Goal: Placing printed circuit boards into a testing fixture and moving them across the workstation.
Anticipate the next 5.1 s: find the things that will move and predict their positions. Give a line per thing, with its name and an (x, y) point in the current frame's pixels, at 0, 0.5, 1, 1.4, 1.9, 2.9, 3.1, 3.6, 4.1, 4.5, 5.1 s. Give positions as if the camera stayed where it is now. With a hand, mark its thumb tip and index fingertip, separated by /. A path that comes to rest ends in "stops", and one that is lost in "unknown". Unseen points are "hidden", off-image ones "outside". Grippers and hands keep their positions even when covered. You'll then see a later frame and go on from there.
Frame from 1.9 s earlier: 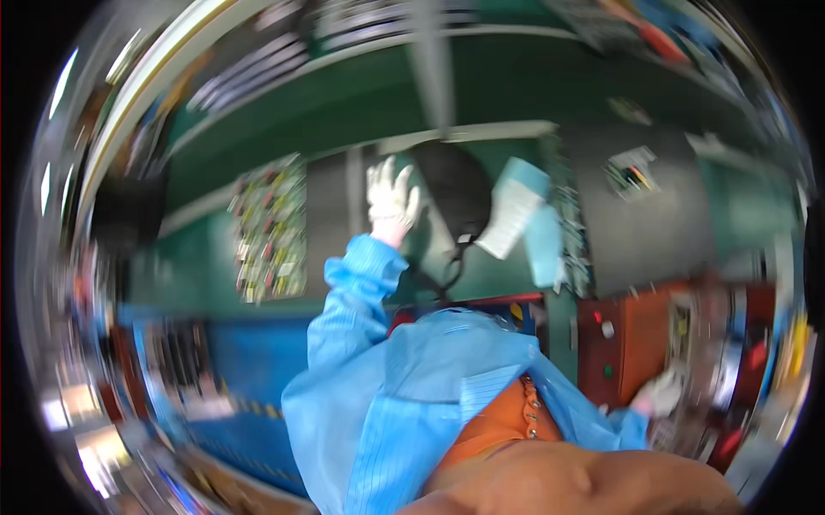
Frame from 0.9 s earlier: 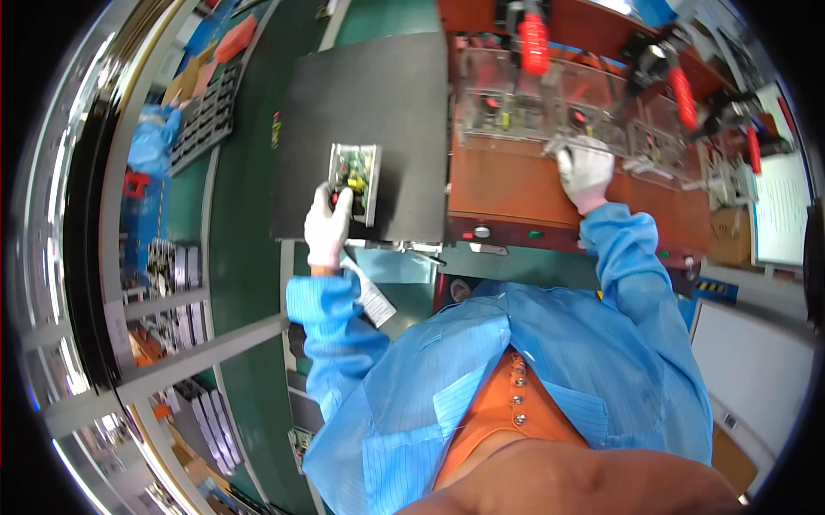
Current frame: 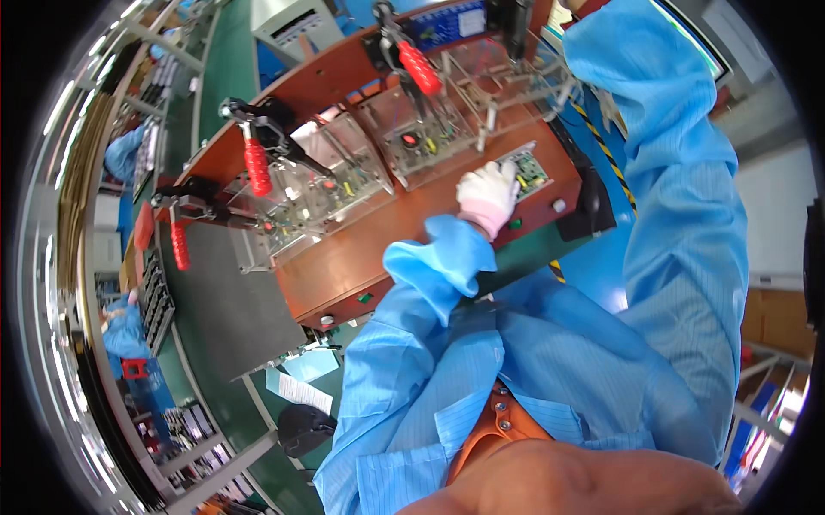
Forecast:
green circuit board with metal side rails: (521, 174) (531, 149) (522, 140) (503, 113) stops
red-handled toggle clamp: (518, 19) outside (511, 11) (518, 22) (546, 36) (556, 65) (558, 66) (557, 69) (568, 76) (517, 24) (526, 19)
left hand: (511, 183)/(502, 173) (510, 148)/(506, 145) (497, 142)/(490, 132) (523, 163)/(513, 135) (522, 163)/(505, 135) (522, 161)/(503, 132) unknown
right hand: outside outside outside outside outside outside outside outside outside (539, 24)/outside (555, 32)/(552, 13)

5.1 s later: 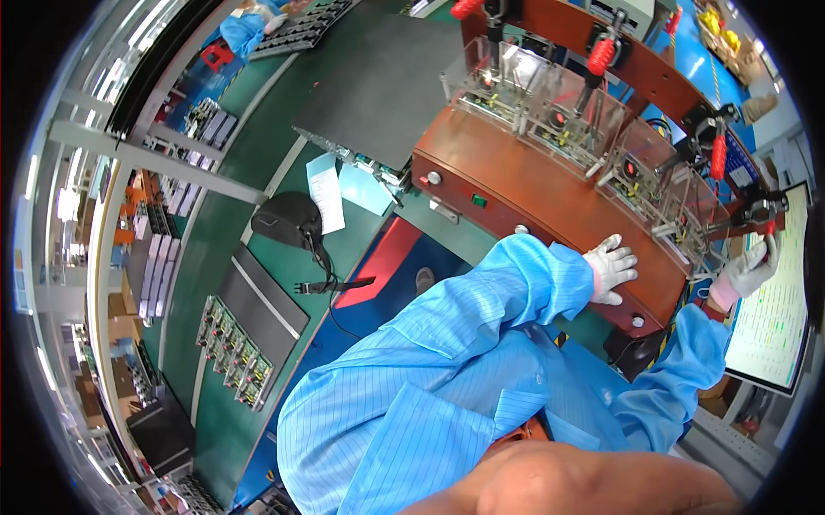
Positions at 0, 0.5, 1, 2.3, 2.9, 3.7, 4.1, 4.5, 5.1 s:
green circuit board with metal side rails: hidden (306, 99) (306, 99) (318, 100) (286, 101) (363, 104) (360, 105) stops
left hand: (613, 298)/(632, 270) (539, 244)/(549, 211) (495, 228)/(507, 198) (323, 105)/(318, 99) (287, 95)/(278, 93) (356, 93)/(341, 88) (358, 93)/(349, 92) (352, 94)/(341, 89) (350, 97)/(336, 93)
right hand: (759, 242)/(768, 233) (630, 228)/(627, 223) (614, 210)/(619, 220) (604, 231)/(609, 243) (599, 224)/(604, 234) (590, 208)/(595, 216) (585, 206)/(590, 214) stops

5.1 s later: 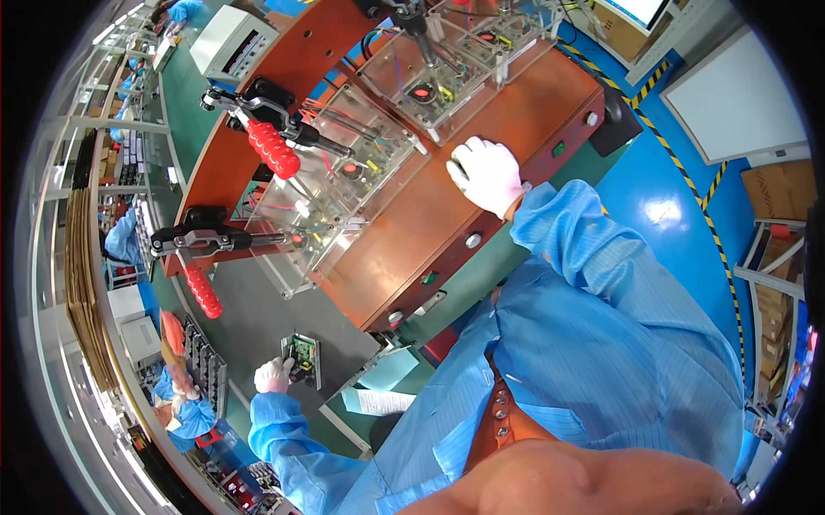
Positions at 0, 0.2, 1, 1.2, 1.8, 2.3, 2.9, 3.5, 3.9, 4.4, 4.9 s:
green circuit board with metal side rails: (302, 359) (301, 357) (296, 358) (286, 361) (285, 356) (288, 355) (293, 360) (293, 358) stops
left hand: (290, 361)/(282, 371) (290, 363)/(285, 368) (299, 374)/(284, 365) (289, 374)/(276, 369) (289, 361)/(267, 358) (300, 353)/(275, 356) (307, 356)/(280, 361) (308, 358)/(285, 367) (318, 354)/(296, 367) (367, 336)/(347, 340) (366, 330)/(350, 334)
right hand: (454, 163)/(462, 159) (454, 161)/(461, 158) (448, 158)/(456, 154) (442, 161)/(450, 158) (435, 165)/(441, 164) (440, 176)/(447, 175) (445, 191)/(453, 189) (444, 189)/(451, 186) (448, 187)/(453, 184) (458, 181)/(460, 174) (456, 171)/(457, 163)

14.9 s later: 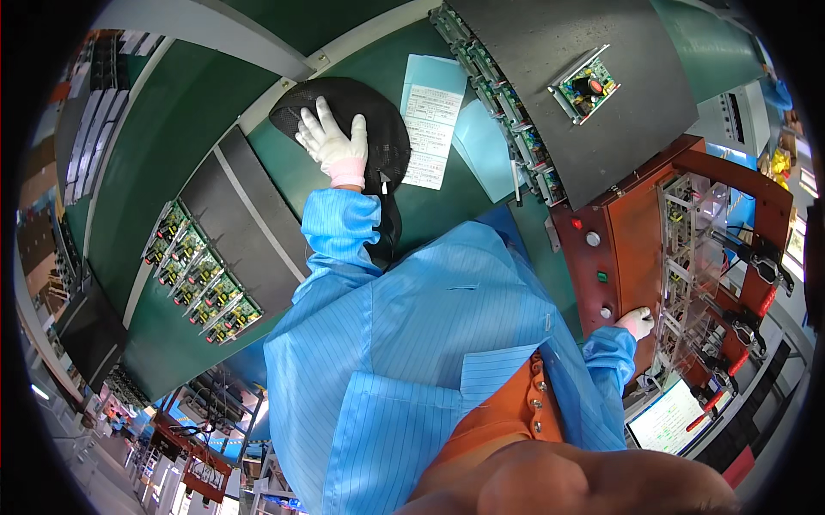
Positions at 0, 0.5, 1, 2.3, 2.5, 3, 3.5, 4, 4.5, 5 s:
green circuit board with metal side rails: hidden hidden hidden outside outside (523, 26) (517, 26) (546, 37) stops
black zippered pouch with strap: (343, 126) (344, 127) (339, 130) (359, 146) stops

